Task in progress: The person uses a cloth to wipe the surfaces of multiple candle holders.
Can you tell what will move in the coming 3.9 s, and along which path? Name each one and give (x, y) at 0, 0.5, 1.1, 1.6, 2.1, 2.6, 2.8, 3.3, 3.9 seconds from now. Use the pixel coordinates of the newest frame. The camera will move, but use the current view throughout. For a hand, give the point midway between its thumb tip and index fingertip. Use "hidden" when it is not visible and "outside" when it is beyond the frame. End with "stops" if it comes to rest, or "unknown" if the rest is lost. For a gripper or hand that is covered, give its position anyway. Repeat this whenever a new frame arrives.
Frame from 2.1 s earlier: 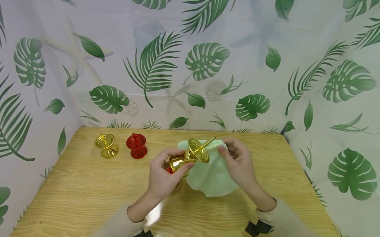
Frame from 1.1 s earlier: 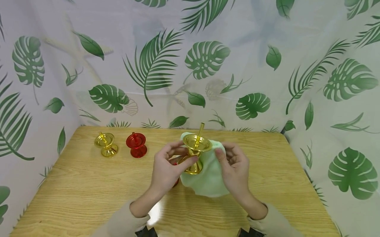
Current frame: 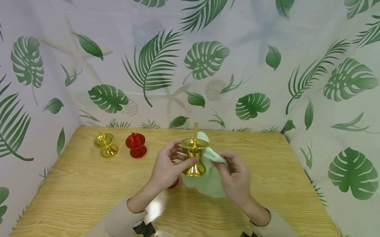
light green cloth: (208, 171) (210, 176) (209, 180) (209, 179) (209, 174) (213, 177) (211, 178) (210, 179) (207, 177)
right hand: (217, 154) (223, 158) (214, 156) (214, 154) (215, 157) (222, 160) (219, 159) (214, 156) (213, 158)

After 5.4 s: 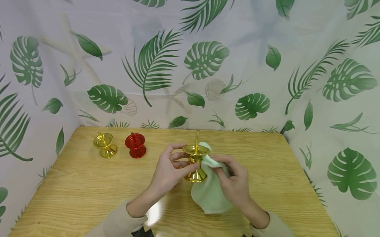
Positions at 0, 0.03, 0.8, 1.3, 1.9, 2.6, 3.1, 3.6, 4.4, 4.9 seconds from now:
gold candle holder: (195, 160) (195, 160) (180, 151) (158, 142) (162, 148) (170, 148) stops
light green cloth: (211, 182) (211, 182) (214, 177) (225, 175) (231, 177) stops
left hand: (198, 152) (198, 152) (185, 145) (166, 137) (168, 143) (176, 143) (176, 142) (159, 149) (143, 141) (145, 140)
right hand: (215, 158) (215, 158) (222, 155) (232, 154) (237, 155) stops

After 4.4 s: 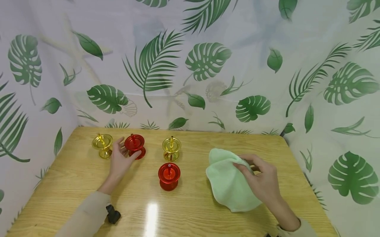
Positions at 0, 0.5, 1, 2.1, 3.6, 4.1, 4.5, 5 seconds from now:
red candle holder: (135, 146) (136, 146) (140, 145) (181, 163) (189, 173) (188, 176) (191, 175) (188, 173)
light green cloth: (231, 180) (231, 179) (229, 177) (217, 174) (207, 185) (206, 181) (208, 190) (212, 190)
left hand: (143, 142) (145, 141) (149, 139) (190, 155) (201, 165) (200, 167) (202, 167) (198, 166)
right hand: (238, 158) (238, 157) (238, 153) (224, 150) (205, 165) (204, 171) (206, 171) (217, 173)

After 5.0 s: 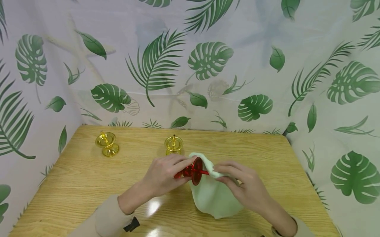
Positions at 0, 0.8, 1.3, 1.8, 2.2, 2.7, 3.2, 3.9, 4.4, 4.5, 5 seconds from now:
light green cloth: (214, 188) (211, 186) (207, 183) (210, 184) (212, 187) (210, 188) (215, 184) (209, 180) (209, 192) (208, 192) (204, 188)
right hand: (218, 171) (206, 167) (206, 173) (215, 170) (215, 169) (207, 170) (222, 156) (211, 162) (204, 167) stops

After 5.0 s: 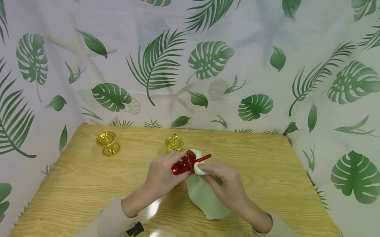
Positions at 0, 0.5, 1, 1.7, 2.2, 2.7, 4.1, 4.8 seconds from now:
red candle holder: (185, 165) (187, 168) (188, 168) (191, 168) (189, 167) (189, 169) (189, 161) (196, 161)
light green cloth: (204, 188) (208, 187) (209, 185) (207, 198) (207, 188) (210, 185) stops
left hand: (196, 158) (197, 161) (198, 161) (201, 161) (200, 161) (199, 161) (198, 150) (201, 151)
right hand: (204, 167) (211, 166) (214, 163) (204, 163) (207, 165) (217, 159) (219, 161) (218, 157)

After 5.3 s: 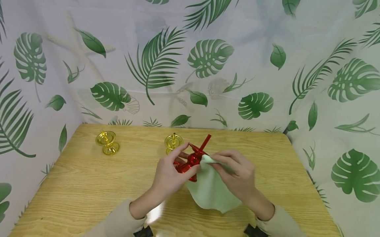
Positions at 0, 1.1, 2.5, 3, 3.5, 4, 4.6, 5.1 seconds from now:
red candle holder: (194, 160) (190, 157) (192, 159) (193, 156) (197, 164) (204, 180) (204, 183) (197, 177)
light green cloth: (211, 185) (210, 179) (207, 184) (211, 185) (220, 180) (221, 181) (217, 183) (200, 159)
left hand: (200, 151) (196, 152) (200, 157) (200, 153) (204, 161) (209, 176) (208, 177) (203, 173)
right hand: (214, 156) (216, 155) (208, 156) (217, 157) (228, 152) (220, 155) (217, 166) (212, 175)

